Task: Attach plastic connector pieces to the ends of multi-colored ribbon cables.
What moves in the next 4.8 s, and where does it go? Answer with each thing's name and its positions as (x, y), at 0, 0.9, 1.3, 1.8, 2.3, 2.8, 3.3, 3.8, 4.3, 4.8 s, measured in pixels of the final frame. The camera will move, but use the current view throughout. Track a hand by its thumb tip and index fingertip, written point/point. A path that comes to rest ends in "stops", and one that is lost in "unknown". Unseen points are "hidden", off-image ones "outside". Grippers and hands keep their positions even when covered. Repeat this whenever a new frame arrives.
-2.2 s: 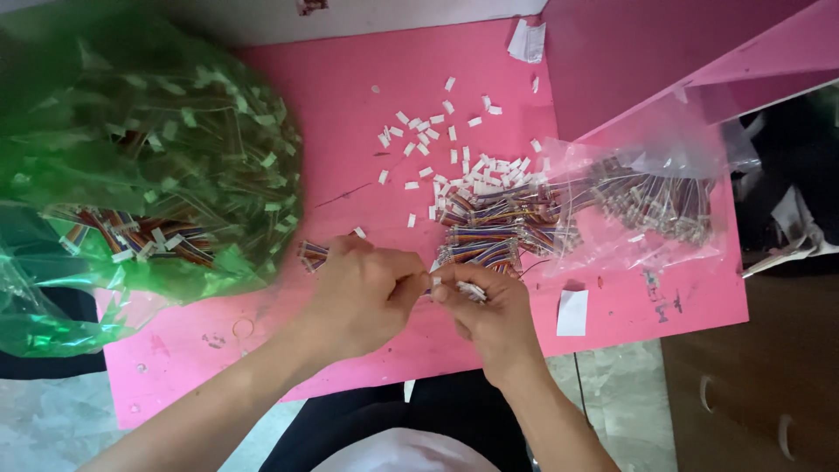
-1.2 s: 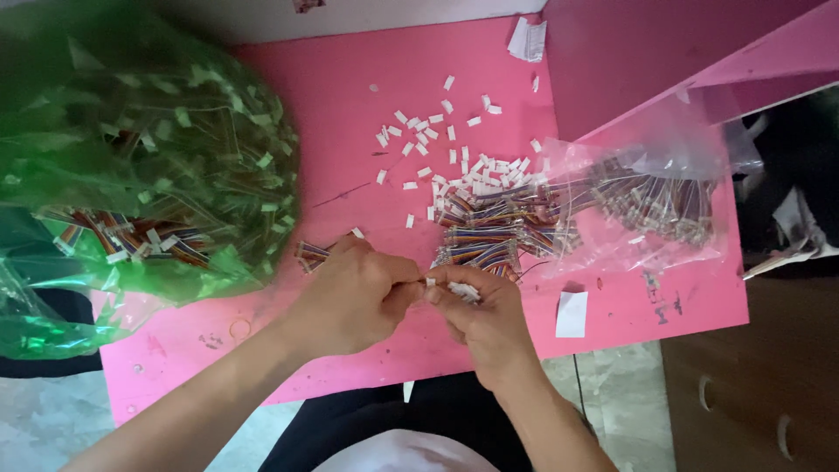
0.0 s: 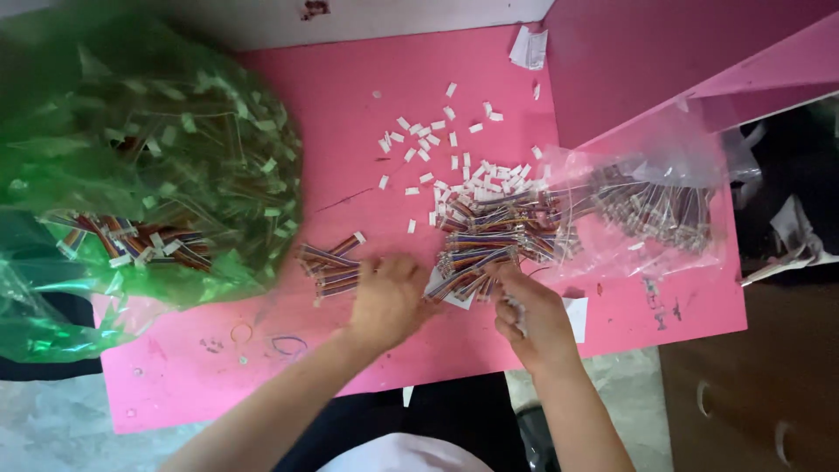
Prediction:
multi-colored ribbon cable: (459, 277) (430, 288) (428, 338) (441, 299) (436, 309) (417, 325) (436, 308) (424, 302) (412, 299) (415, 299)
handful of white plastic connectors: (516, 312) hidden hidden (493, 315) (499, 340) (508, 342) (509, 343) (488, 308) (485, 304) (478, 309)
left hand: (437, 307)/(420, 283) (441, 277)/(454, 279) (460, 315)/(470, 322) (442, 301)/(459, 306) (440, 317)/(455, 320) (436, 322)/(445, 331) (442, 320)/(437, 334) (430, 308)/(435, 314) (430, 304)/(428, 315) (417, 303)/(419, 303)
right hand: (512, 273)/(495, 274) (445, 330)/(432, 324) (464, 285)/(450, 290) (481, 286)/(452, 271) (473, 315)/(451, 295) (475, 322)/(463, 306) (473, 316)/(462, 301) (456, 305)/(452, 293) (455, 300)/(449, 291) (446, 305)/(440, 294)

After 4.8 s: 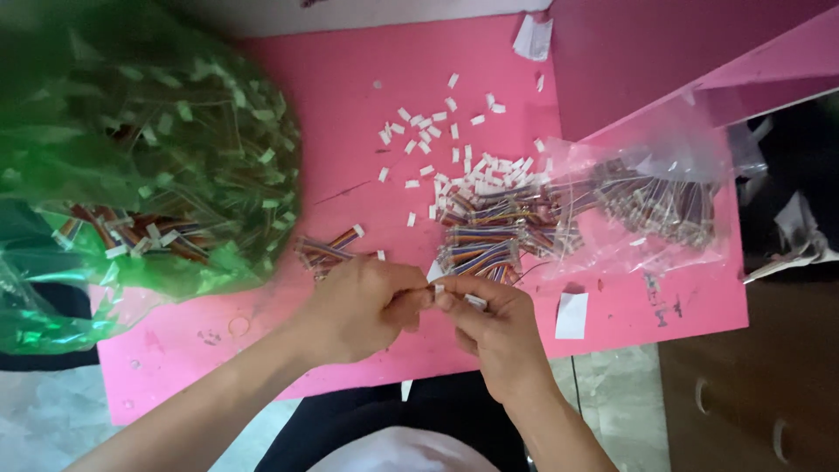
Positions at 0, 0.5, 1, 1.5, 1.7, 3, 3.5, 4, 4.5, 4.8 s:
multi-colored ribbon cable: (412, 291) (419, 284) (363, 271) (344, 272) (344, 272) (344, 272) hidden hidden hidden hidden
multi-colored ribbon cable: hidden hidden hidden (466, 262) (450, 282) (419, 346) (421, 294) (423, 312) (403, 330) (403, 330)
handful of white plastic connectors: (476, 302) (477, 297) (485, 315) (491, 329) (472, 337) hidden (485, 326) (495, 340) (500, 342) (502, 344)
left hand: (414, 294)/(417, 295) (414, 289)/(407, 289) (376, 280)/(372, 276) (453, 274)/(439, 277) (444, 295)/(433, 300) (446, 327)/(458, 346) (423, 303)/(440, 306) (433, 325)/(446, 333) (426, 326)/(430, 339) (425, 324)/(427, 342)
right hand: (443, 297)/(438, 286) (447, 295)/(443, 280) (462, 311)/(457, 311) (484, 294)/(475, 293) (459, 296)/(448, 300) (448, 288)/(430, 295) (474, 294)/(441, 271) (464, 317)/(447, 305) (466, 320)/(448, 305) (467, 324)/(452, 308)

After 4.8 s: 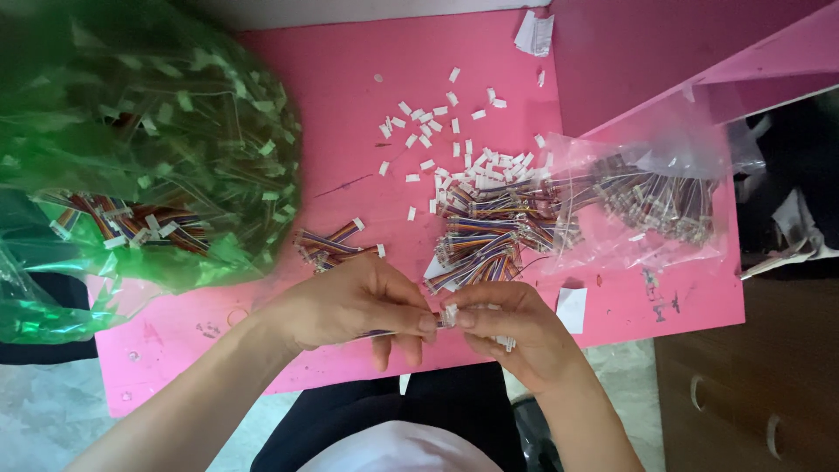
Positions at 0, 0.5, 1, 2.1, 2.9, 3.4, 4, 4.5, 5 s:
multi-colored ribbon cable: (404, 328) (431, 312) (429, 317) (407, 297) (421, 292) (422, 282) stops
handful of white plastic connectors: (503, 342) (498, 330) (489, 313) (477, 308) (475, 307) (479, 303) (472, 303) (476, 301) (468, 299)
left hand: (427, 322)/(428, 340) (433, 322)/(438, 331) (429, 327)/(425, 340) (410, 315)/(417, 316) (415, 299)/(406, 303) (413, 296)/(416, 274) (411, 297)/(412, 279) (418, 297)/(417, 282) (415, 302)/(419, 278)
right hand: (469, 322)/(453, 306) (462, 314)/(450, 301) (462, 321)/(448, 307) (439, 311)/(434, 297) (438, 306)/(434, 295) (450, 296)/(446, 287) (440, 297)/(432, 285) (442, 294)/(437, 281) (434, 293)/(430, 281)

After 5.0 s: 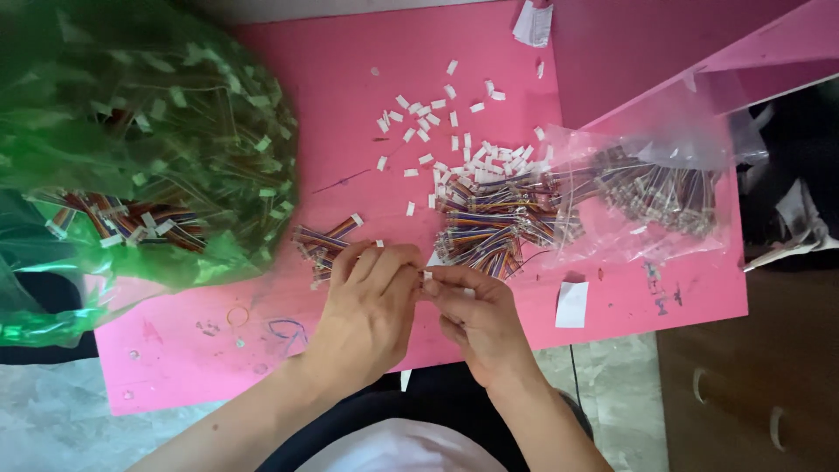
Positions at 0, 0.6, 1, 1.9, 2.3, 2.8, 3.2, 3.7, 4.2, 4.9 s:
multi-colored ribbon cable: (418, 277) (352, 257) (352, 257) (352, 257) (352, 257) (352, 257) hidden hidden hidden hidden
multi-colored ribbon cable: hidden (464, 253) (452, 257) (421, 323) (431, 309) (436, 317) (411, 324) (432, 312) (434, 316) (418, 312)
handful of white plastic connectors: (468, 294) hidden hidden hidden (490, 316) (499, 345) (504, 348) (491, 311) (491, 313) (484, 306)
left hand: (415, 297)/(418, 273) (439, 280)/(431, 264) (451, 299)/(462, 295) (448, 287)/(463, 299) (435, 317)/(451, 323) (432, 330)/(448, 337) (428, 322)/(426, 339) (433, 322)/(430, 335) (434, 319)/(435, 337) (430, 315)/(428, 329)
right hand: (434, 288)/(430, 277) (491, 288)/(479, 291) (454, 305)/(452, 314) (470, 273)/(453, 277) (480, 283)/(468, 280) (466, 321)/(445, 308) (461, 322)/(442, 310) (467, 318)/(449, 304) (468, 322)/(448, 309) (458, 311)/(445, 300)

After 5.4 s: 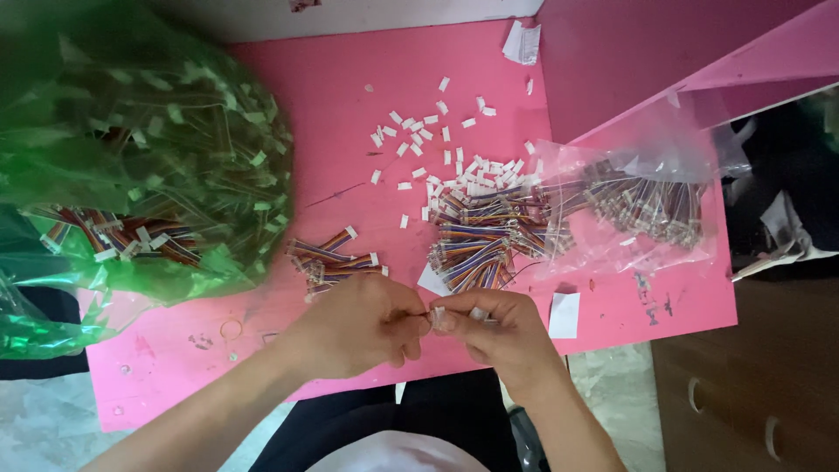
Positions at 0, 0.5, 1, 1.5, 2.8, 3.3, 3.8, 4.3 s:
multi-colored ribbon cable: (414, 316) (421, 320) (398, 314) (402, 313) (347, 257) stops
multi-colored ribbon cable: hidden hidden hidden hidden (454, 307) (459, 311) (442, 302) (426, 340)
handful of white plastic connectors: (478, 313) (476, 316) (470, 314) (466, 317) (479, 340) (488, 364) hidden hidden
left hand: (424, 324)/(417, 342) (425, 330)/(420, 344) (415, 323)/(423, 334) (399, 326)/(403, 330) (449, 306)/(450, 293) (451, 266)/(465, 298) (446, 266)/(463, 274) (458, 311)/(470, 320)
right hand: (443, 323)/(434, 315) (445, 325)/(435, 315) (442, 314)/(436, 307) (438, 321)/(432, 309) (469, 307)/(470, 318) (479, 335)/(482, 345) (443, 338)/(438, 344) (476, 285)/(456, 289)

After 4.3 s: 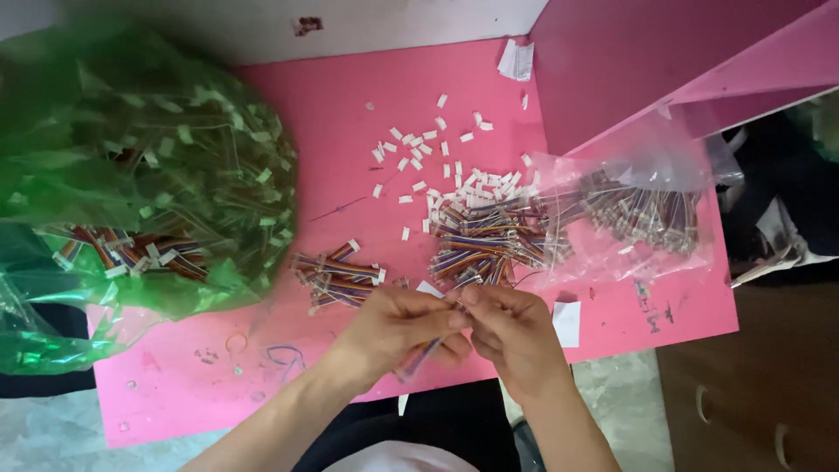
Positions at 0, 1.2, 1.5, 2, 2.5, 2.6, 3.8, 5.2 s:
multi-colored ribbon cable: (425, 349) (434, 329) (433, 325) (430, 320) (403, 316) (412, 321) (404, 307) (336, 281)
multi-colored ribbon cable: hidden (456, 290) (456, 290) (456, 290) (456, 290) (456, 290) (456, 290) (434, 269)
handful of white plastic connectors: hidden (504, 364) (499, 327) (492, 322) (481, 325) (484, 329) (464, 319) hidden
left hand: (456, 319)/(468, 328) (432, 340)/(436, 352) (432, 334)/(433, 344) (436, 335)/(435, 343) (420, 323)/(423, 337) (421, 333)/(417, 343) (403, 308)/(399, 312) (442, 307)/(458, 299)
right hand: (473, 294)/(454, 298) (470, 333)/(454, 319) (467, 331)/(452, 317) (462, 326)/(452, 317) (448, 322)/(443, 314) (446, 330)/(440, 318) (433, 318)/(428, 307) (446, 315)/(439, 318)

